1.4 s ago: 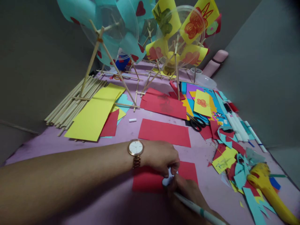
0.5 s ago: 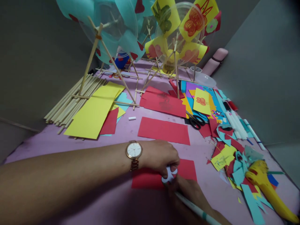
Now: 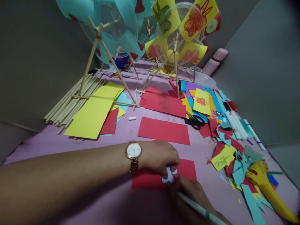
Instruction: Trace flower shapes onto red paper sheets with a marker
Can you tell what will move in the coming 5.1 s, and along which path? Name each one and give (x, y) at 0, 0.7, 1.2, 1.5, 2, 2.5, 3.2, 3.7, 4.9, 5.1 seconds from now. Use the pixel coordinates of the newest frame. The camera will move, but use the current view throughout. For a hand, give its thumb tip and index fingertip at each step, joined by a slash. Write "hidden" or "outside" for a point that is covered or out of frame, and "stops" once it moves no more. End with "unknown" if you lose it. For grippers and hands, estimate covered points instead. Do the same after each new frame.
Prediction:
white marker with green band: (198, 208) (201, 204) (198, 188) (200, 191) (200, 191) (205, 195) (201, 195) (200, 194) (208, 194) (203, 206)
right hand: (176, 184)/(175, 196) (176, 183)/(181, 192) (176, 185)/(180, 189) (178, 186)/(180, 190) (179, 189)/(182, 191) (177, 182)/(181, 193) (173, 183)/(180, 194) (173, 181)/(179, 192) (180, 181)/(185, 184) (179, 189)/(183, 194)

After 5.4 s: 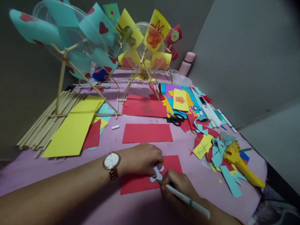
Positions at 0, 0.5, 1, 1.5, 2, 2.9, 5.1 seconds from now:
white marker with green band: (184, 198) (184, 200) (183, 199) (173, 198) (173, 197) (190, 190) (176, 178)
left hand: (154, 176)/(160, 172) (154, 176)/(159, 172) (154, 176)/(159, 171) (155, 175)/(159, 172) (155, 175)/(159, 173) (154, 180)/(159, 173) (151, 178)/(152, 167)
right hand: (166, 184)/(165, 190) (165, 185)/(164, 191) (162, 185)/(164, 192) (159, 181)/(155, 187) (159, 181)/(156, 189) (168, 176)/(172, 185) (164, 168)/(162, 167)

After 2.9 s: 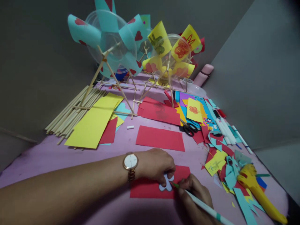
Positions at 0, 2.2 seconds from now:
white marker with green band: (203, 206) (188, 189)
left hand: (164, 186)/(169, 181) (161, 184)/(163, 173)
right hand: (180, 185)/(182, 196) (175, 176)/(173, 175)

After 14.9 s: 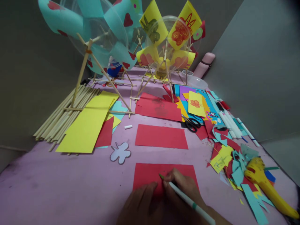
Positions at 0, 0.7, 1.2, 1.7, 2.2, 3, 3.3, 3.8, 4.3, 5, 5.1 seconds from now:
white marker with green band: (187, 200) (188, 199) (189, 200) (191, 201) (193, 200) (201, 194) (198, 205) (195, 204) (196, 205) (195, 209) (195, 209)
right hand: (167, 181)/(168, 186) (166, 185)/(168, 190) (167, 187)/(170, 194) (167, 188)/(172, 195) (168, 188)/(174, 195) (173, 185)/(180, 194) (172, 188)/(178, 196) (172, 188)/(175, 196) (173, 189)/(176, 196) (170, 191)/(174, 198) (170, 191)/(174, 199)

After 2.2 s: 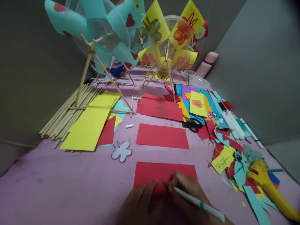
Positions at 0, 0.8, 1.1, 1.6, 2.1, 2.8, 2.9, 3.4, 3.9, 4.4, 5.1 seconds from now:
white marker with green band: (193, 200) (201, 194) (199, 205) (195, 204) (196, 205) (195, 208) (195, 209) (195, 211) (195, 205) (196, 206) (198, 205)
left hand: (157, 205)/(163, 192) (156, 204)/(160, 198) (156, 205)/(160, 196) (156, 205)/(161, 194) (156, 204)/(161, 192) (156, 207)/(161, 196) (156, 207)/(160, 197) (156, 206)/(160, 196) (154, 208)/(160, 198) stops
right hand: (168, 187)/(174, 194) (173, 184)/(180, 193) (172, 187)/(178, 195) (173, 187)/(175, 195) (173, 188)/(176, 195) (170, 190)/(174, 197) (170, 190)/(175, 198) (170, 194)/(174, 201) (172, 194)/(176, 202) (172, 198)/(178, 205) (176, 199)/(180, 204)

